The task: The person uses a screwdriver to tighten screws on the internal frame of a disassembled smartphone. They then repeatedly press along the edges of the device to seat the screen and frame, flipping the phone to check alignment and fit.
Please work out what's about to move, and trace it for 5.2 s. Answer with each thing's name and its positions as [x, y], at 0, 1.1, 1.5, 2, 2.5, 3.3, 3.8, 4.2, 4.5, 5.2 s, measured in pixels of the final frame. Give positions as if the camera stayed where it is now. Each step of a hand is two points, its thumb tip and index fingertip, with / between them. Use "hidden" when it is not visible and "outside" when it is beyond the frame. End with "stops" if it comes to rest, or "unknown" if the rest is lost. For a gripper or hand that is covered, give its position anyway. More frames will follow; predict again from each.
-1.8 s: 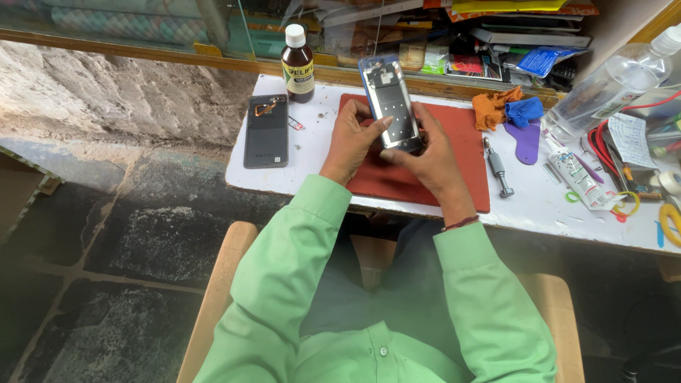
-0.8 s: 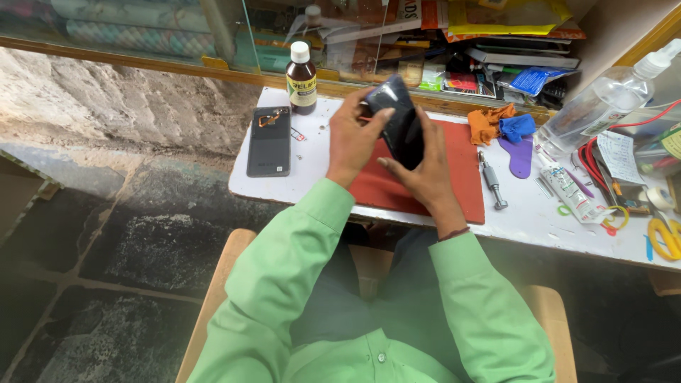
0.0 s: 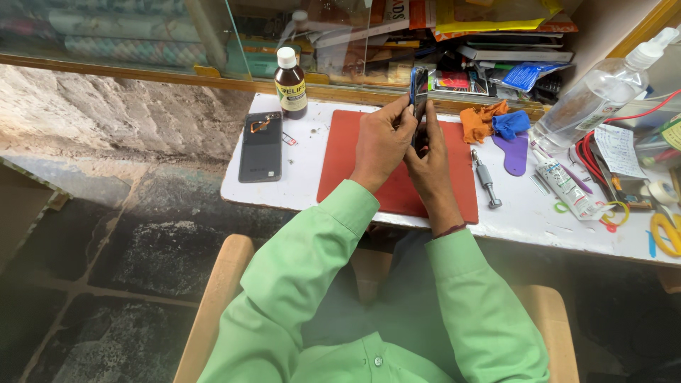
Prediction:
disassembled blue smartphone with cracked screen: [419, 110] [418, 115] [417, 114] [412, 114] [407, 119] [401, 122] [396, 124] [396, 118] [396, 117] [403, 140]
left hand: [412, 107]/[417, 91] [405, 107]/[396, 107] [401, 110]/[394, 101] [392, 102]/[390, 94] [384, 102]/[384, 99] [374, 101]/[378, 109] [367, 102]/[378, 110] [364, 98]/[369, 95] [366, 92]/[367, 96] [397, 100]/[381, 73]
right hand: [398, 140]/[430, 102] [387, 147]/[439, 102] [385, 149]/[440, 102] [387, 151]/[439, 101] [388, 157]/[434, 103] [385, 161]/[425, 109] [385, 164]/[419, 109] [376, 159]/[418, 106] [368, 159]/[423, 102] [418, 167]/[386, 144]

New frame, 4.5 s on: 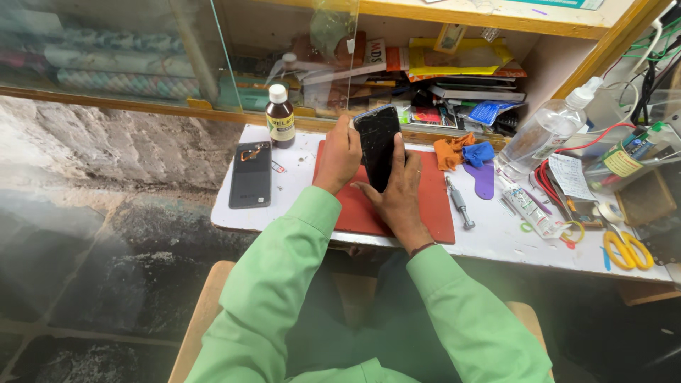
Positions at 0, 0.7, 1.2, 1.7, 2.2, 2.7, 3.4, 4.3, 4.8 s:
disassembled blue smartphone with cracked screen: [379, 148] [386, 168] [374, 178] [380, 185] [384, 185] [385, 185] [384, 184] stops
left hand: [352, 126]/[352, 129] [380, 133]/[366, 110] [361, 154]/[355, 136] [358, 171]/[350, 153] [359, 176]/[353, 158] [356, 175]/[352, 156] [357, 174]/[352, 157] [359, 175]/[354, 158] [346, 163]/[352, 154]
right hand: [354, 185]/[402, 135] [400, 191]/[371, 171] [400, 187]/[375, 177] [403, 173]/[409, 168] [408, 172]/[412, 166] [411, 173]/[416, 166] [410, 167]/[412, 163] [374, 162]/[374, 161] [388, 187]/[396, 158]

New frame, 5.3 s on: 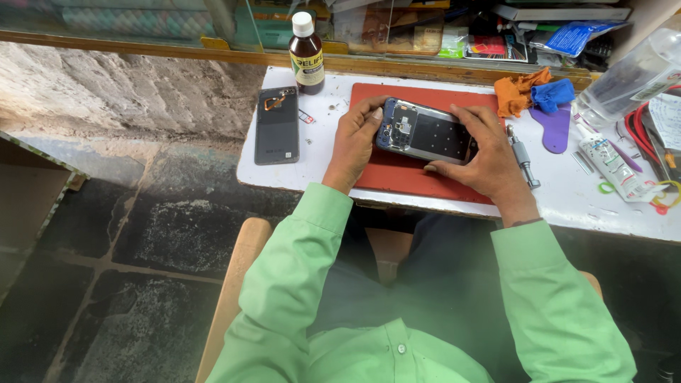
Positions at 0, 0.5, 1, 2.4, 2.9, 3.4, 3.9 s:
disassembled blue smartphone with cracked screen: [425, 133] [425, 135] [426, 135] [435, 119] [446, 108] [453, 99] [458, 97]
left hand: [380, 110]/[391, 99] [380, 111]/[391, 100] [387, 116]/[389, 101] [390, 110]/[395, 93] [404, 87]/[419, 86] [433, 101]/[437, 109] [445, 101]/[433, 102]
right hand: [429, 173]/[452, 108] [428, 173]/[454, 111] [426, 175]/[455, 110] [455, 122]/[458, 123] [431, 146]/[469, 80] [431, 125]/[462, 80] [436, 126]/[468, 92]

